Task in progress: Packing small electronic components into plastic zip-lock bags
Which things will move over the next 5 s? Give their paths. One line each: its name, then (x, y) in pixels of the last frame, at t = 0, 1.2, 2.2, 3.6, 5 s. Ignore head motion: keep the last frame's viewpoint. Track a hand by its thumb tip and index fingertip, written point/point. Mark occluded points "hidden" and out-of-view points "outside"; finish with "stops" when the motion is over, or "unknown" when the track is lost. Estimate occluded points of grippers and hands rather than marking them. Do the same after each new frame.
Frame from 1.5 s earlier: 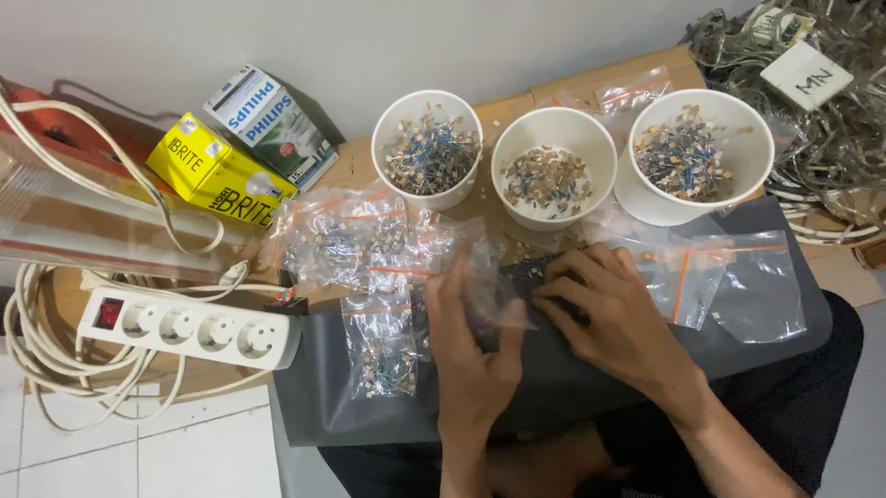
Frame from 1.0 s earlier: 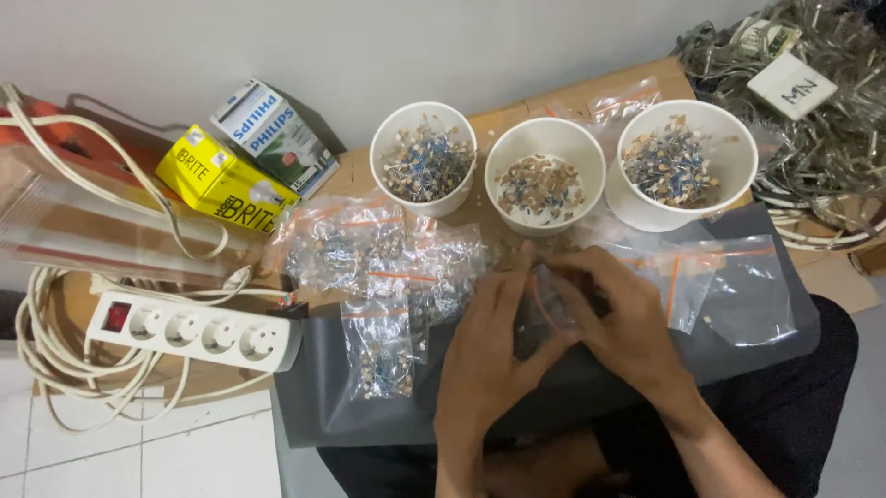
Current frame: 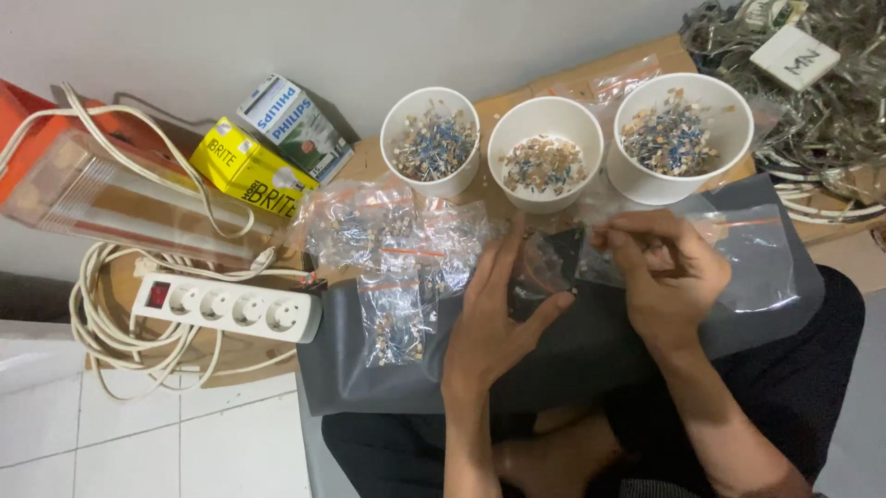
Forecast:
clear zip-lock bag of small components: (540, 270) (541, 270) (536, 278) (511, 270) (538, 284)
left hand: (571, 295)/(521, 213) (569, 296)/(533, 228) (572, 294)/(539, 237) (533, 303)/(496, 220) (564, 338)/(542, 230)
right hand: (604, 229)/(614, 224) (560, 280)/(527, 278) (629, 262)/(582, 258) (627, 244)/(603, 222) (601, 254)/(579, 249)

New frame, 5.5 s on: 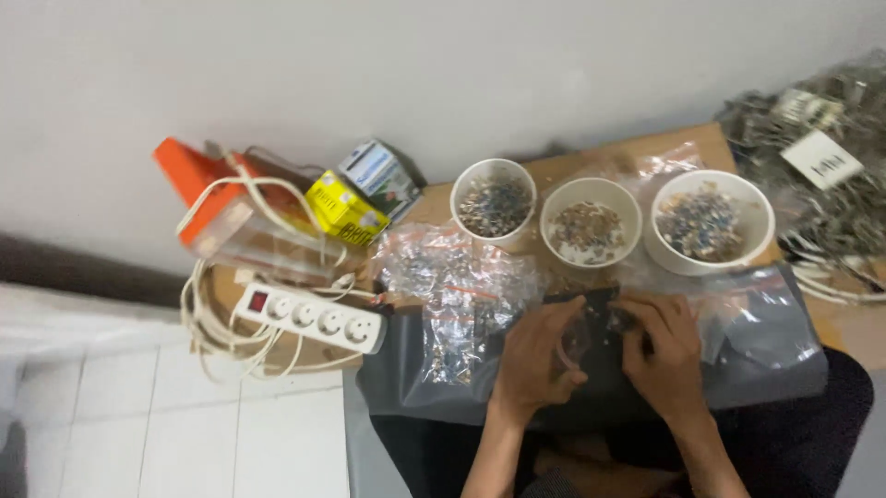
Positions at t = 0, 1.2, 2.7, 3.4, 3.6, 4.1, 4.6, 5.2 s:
clear zip-lock bag of small components: (569, 343) (527, 334) (540, 310) (559, 314) (571, 309) stops
left hand: (584, 379)/(579, 302) (533, 367)/(529, 310) (575, 334)/(543, 274) (591, 340)/(558, 278) (604, 337)/(571, 272) (600, 336)/(569, 275) (594, 331)/(562, 265) (598, 336)/(556, 261)
right hand: (641, 322)/(614, 307) (620, 320)/(601, 316) (607, 298)/(620, 266) (595, 306)/(597, 289) (602, 304)/(601, 287) (618, 298)/(618, 275) (614, 306)/(615, 289) (614, 297)/(609, 284)

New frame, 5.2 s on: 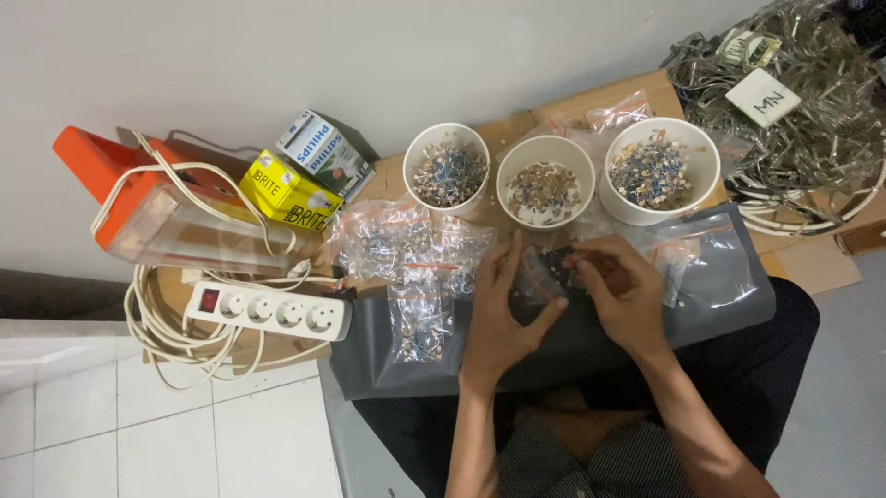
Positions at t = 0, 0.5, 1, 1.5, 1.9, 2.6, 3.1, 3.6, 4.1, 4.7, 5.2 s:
clear zip-lock bag of small components: (536, 279) (530, 280) (529, 283) (533, 289) (536, 294) (540, 291) (545, 272) (548, 275) (550, 268) (546, 268) (533, 279)
left hand: (564, 301)/(517, 230) (556, 297)/(515, 235) (558, 303)/(522, 239) (559, 312)/(531, 248) (559, 314)/(538, 251) (569, 324)/(518, 231) (549, 307)/(516, 232) (550, 326)/(523, 233) (513, 286)/(482, 229) (508, 284)/(487, 229) (545, 301)/(523, 239)
right hand: (578, 260)/(572, 248) (569, 276)/(567, 253) (584, 272)/(587, 226) (610, 266)/(617, 215) (600, 278)/(600, 229) (549, 303)/(547, 268) (571, 275)/(581, 243) (581, 266)/(570, 236) (589, 262)/(613, 219) (589, 260)/(588, 232) (548, 296)/(549, 260)

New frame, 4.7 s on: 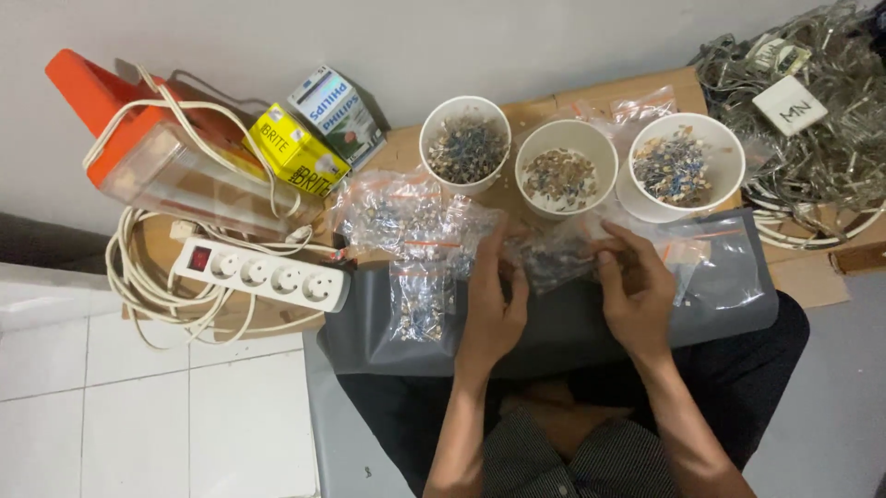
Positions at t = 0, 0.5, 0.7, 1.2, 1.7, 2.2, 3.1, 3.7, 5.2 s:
clear zip-lock bag of small components: (559, 257) (544, 267) (519, 266) (500, 250) (545, 282) (538, 273) (547, 277) (553, 285) (543, 275)
left hand: (518, 270)/(505, 211) (553, 292)/(541, 225) (542, 272)/(510, 223) (500, 271)/(479, 217) (570, 310)/(546, 226) (561, 289)/(517, 218) (567, 298)/(536, 225) (570, 304)/(550, 231) (567, 295)/(530, 228)
right hand: (602, 254)/(605, 225) (557, 286)/(564, 249) (588, 258)/(582, 242) (564, 255)/(569, 252) (576, 261)/(575, 259) (594, 257)/(591, 253) (578, 269)/(574, 265) (576, 274)/(571, 265) (583, 276)/(588, 257)

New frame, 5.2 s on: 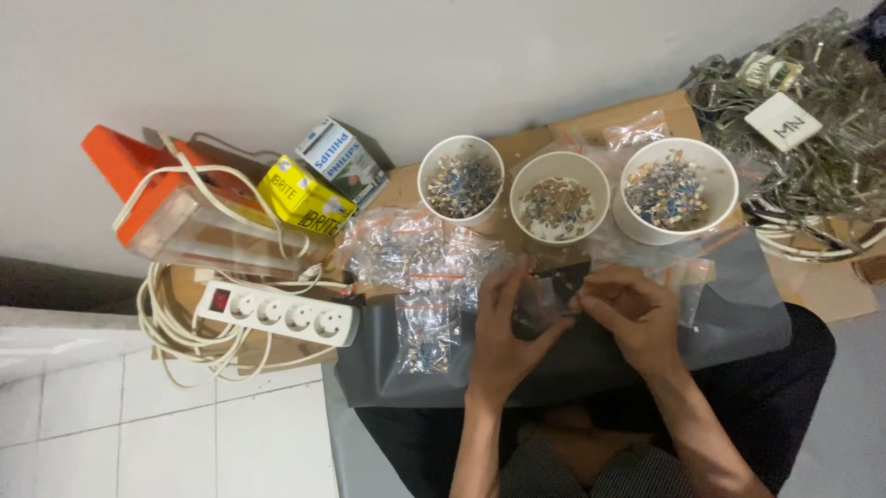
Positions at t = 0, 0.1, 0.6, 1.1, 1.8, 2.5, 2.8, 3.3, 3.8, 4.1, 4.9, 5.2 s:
clear zip-lock bag of small components: (540, 300) (541, 300) (523, 304) (475, 288) (467, 287) (528, 293) (535, 298) (543, 297) (553, 303) (545, 293) (556, 301) (536, 293)
left hand: (566, 319)/(523, 255) (567, 317)/(530, 258) (563, 307)/(517, 263) (484, 285)/(465, 258) (416, 285)/(450, 231) (565, 315)/(519, 251) (567, 318)/(528, 257) (570, 314)/(534, 254) (586, 324)/(561, 264) (569, 308)/(548, 253) (577, 328)/(557, 264) (559, 312)/(533, 257)
right hand: (583, 298)/(587, 279) (576, 301)/(582, 279) (564, 310)/(555, 279) (584, 278)/(565, 282) (549, 286)/(541, 282) (585, 283)/(578, 282) (577, 305)/(566, 311) (596, 273)/(584, 272) (601, 254)/(610, 237) (615, 257)/(618, 252) (586, 277)/(590, 277) (586, 297)/(557, 271)

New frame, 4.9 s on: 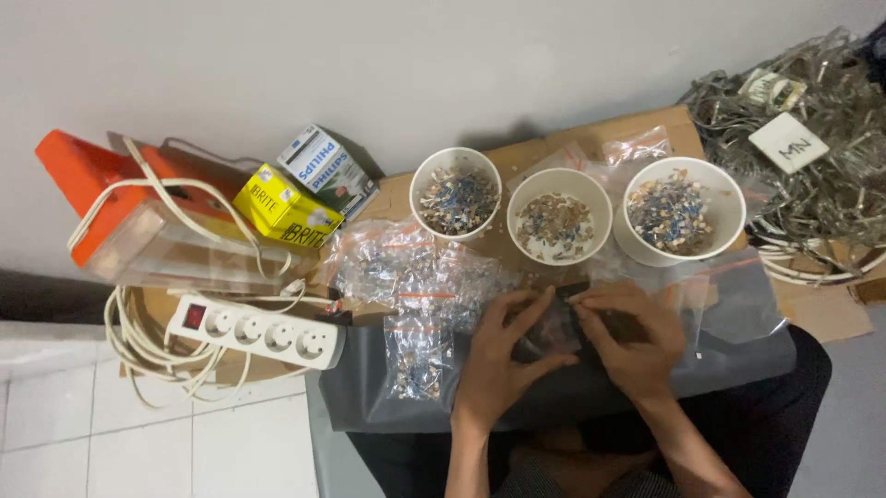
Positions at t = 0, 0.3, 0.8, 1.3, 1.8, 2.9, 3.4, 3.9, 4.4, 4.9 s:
clear zip-lock bag of small components: (550, 329) (529, 321) (529, 307) (538, 311) (479, 297) (514, 314) (560, 324) (555, 320) stops
left hand: (572, 357)/(551, 290) (553, 341)/(526, 283) (507, 318)/(490, 279) (539, 328)/(515, 289) (486, 325)/(438, 277) (495, 321)/(455, 267) (517, 328)/(537, 296) (515, 326)/(535, 291) stops
right hand: (581, 304)/(585, 304) (582, 329)/(552, 298) (579, 295)/(571, 291) (564, 322)/(561, 291) (554, 295)/(558, 295) (585, 284)/(594, 268) (600, 291)/(625, 263) (567, 302)/(586, 272) (620, 278)/(633, 272) (583, 300)/(590, 291)

